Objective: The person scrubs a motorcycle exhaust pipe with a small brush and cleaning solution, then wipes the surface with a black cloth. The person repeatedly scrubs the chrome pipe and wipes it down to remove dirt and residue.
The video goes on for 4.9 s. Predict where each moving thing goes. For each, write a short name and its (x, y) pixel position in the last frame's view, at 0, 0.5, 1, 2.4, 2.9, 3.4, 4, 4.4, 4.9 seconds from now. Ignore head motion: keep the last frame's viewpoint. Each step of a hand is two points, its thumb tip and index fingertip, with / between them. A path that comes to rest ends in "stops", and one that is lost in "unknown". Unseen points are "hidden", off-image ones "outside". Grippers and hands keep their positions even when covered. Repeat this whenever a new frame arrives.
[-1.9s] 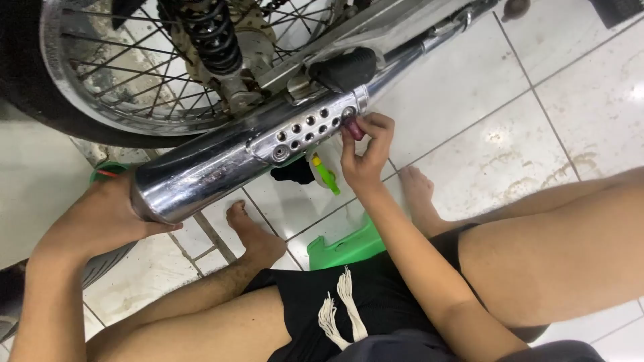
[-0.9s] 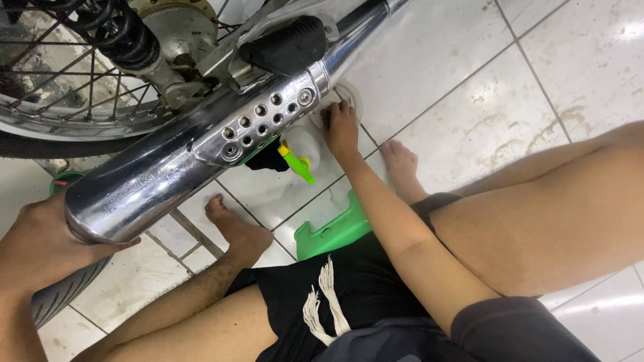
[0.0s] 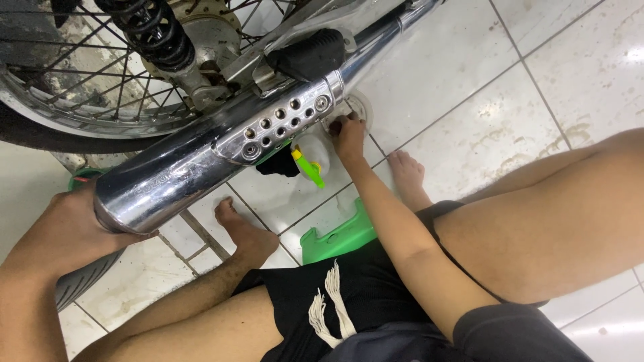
small maroon scrubbing brush: (336, 127) (336, 128) (339, 125) (293, 133) (273, 145) (303, 111) (241, 158) (223, 163) (247, 108)
right hand: (333, 128)/(333, 125) (330, 132)/(341, 111) (333, 128)/(336, 114) (280, 143)/(293, 129) (260, 159)/(274, 138) (297, 118)/(310, 93) (226, 170)/(234, 148) (206, 168)/(207, 149) (227, 112)/(239, 91)

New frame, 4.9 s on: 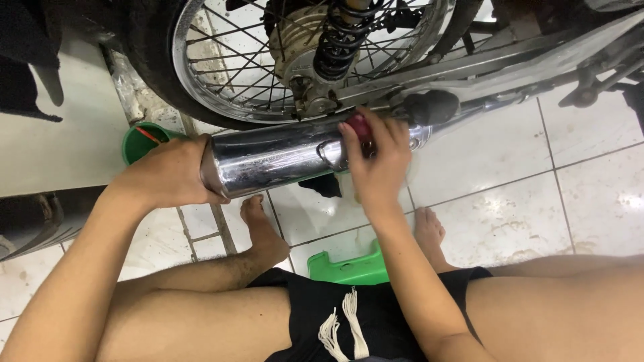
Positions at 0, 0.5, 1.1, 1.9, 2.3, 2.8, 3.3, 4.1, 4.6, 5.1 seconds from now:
small maroon scrubbing brush: (359, 127) (339, 127) (344, 123) (296, 153) (288, 167) (289, 166) (281, 170) (297, 172) (290, 182) (307, 168)
right hand: (343, 124)/(358, 112) (314, 122)/(323, 111) (326, 115)/(333, 108) (281, 158)/(291, 140) (272, 174)/(285, 152) (271, 173)/(284, 153) (269, 177)/(281, 162) (295, 175)/(304, 165) (284, 185)/(296, 180) (300, 170)/(313, 166)

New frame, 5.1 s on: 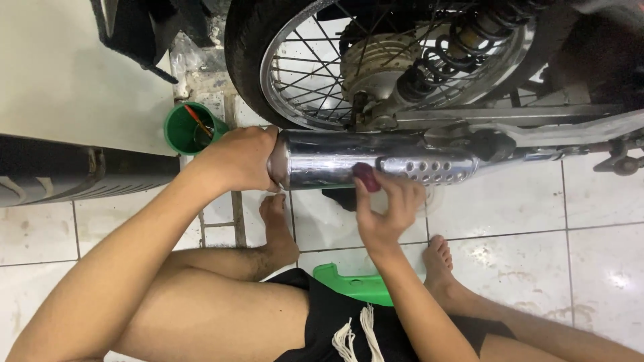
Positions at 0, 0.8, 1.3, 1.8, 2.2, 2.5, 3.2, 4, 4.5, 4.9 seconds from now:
small maroon scrubbing brush: (366, 177) (337, 155) (306, 177) (340, 166) (349, 180) (325, 191) (311, 197) (311, 199) (347, 194) (384, 188)
right hand: (358, 177)/(373, 176) (327, 159)/(335, 149) (304, 184)/(306, 170) (338, 170)/(342, 158) (343, 181)/(355, 181) (322, 188)/(331, 189) (303, 198)/(316, 199) (309, 202)/(315, 205) (343, 192)/(351, 199) (374, 186)/(384, 187)

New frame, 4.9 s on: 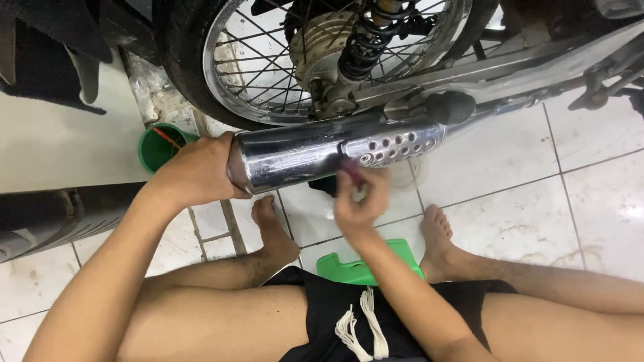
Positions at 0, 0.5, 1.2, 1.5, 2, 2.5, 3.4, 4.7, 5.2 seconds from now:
small maroon scrubbing brush: (352, 171) (364, 163) (412, 149) (436, 142) (427, 151) (396, 161) (420, 156) (365, 173) (353, 181)
left hand: (257, 201)/(237, 148) (259, 200)/(236, 147) (251, 200)/(239, 154) (252, 201)/(242, 154) (255, 201)/(247, 152) (256, 201)/(251, 153) stops
right hand: (342, 171)/(353, 170) (359, 161)/(364, 161) (407, 148)/(414, 144) (433, 137)/(439, 136) (422, 141)/(420, 147) (394, 158)/(398, 162) (416, 156)/(419, 159) (361, 177)/(371, 170) (352, 186)/(359, 178)

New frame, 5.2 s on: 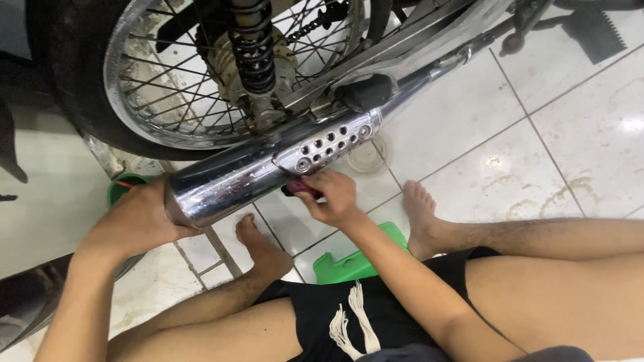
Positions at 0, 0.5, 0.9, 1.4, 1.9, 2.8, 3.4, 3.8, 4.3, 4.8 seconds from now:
small maroon scrubbing brush: (301, 187) (310, 177) (303, 173) (313, 161) (283, 173) (289, 131) (242, 158) (255, 168) (226, 198) (234, 188)
left hand: (209, 233)/(194, 182) (205, 232)/(192, 185) (205, 232)/(192, 186) (206, 233)/(189, 184) (200, 233)/(184, 188) (207, 232)/(180, 185) stops
right hand: (300, 192)/(306, 182) (300, 181)/(313, 176) (295, 177)/(311, 174) (310, 163)/(317, 161) (277, 179)/(283, 168) (283, 130)/(284, 125) (223, 164)/(230, 155) (247, 173)/(256, 169) (220, 201)/(227, 198) (237, 192)/(234, 186)

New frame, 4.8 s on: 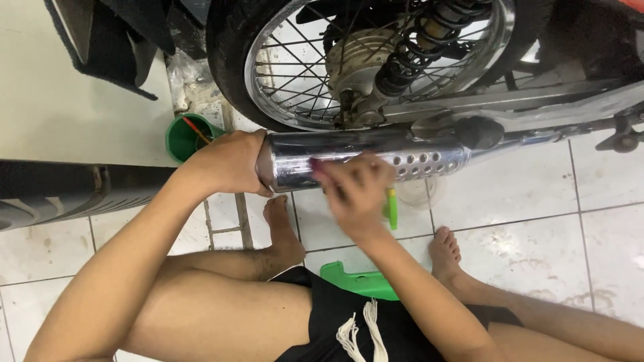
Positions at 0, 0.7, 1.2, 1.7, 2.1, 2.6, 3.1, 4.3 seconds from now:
small maroon scrubbing brush: (321, 169) (329, 161) (332, 163) (292, 173) (314, 169) (304, 191) (340, 181) (425, 171)
right hand: (321, 174)/(323, 167) (324, 164)/(329, 158) (329, 168)/(334, 164) (299, 175)/(291, 169) (319, 173)/(314, 162) (310, 188)/(306, 185) (339, 179)/(343, 174) (418, 166)/(424, 165)

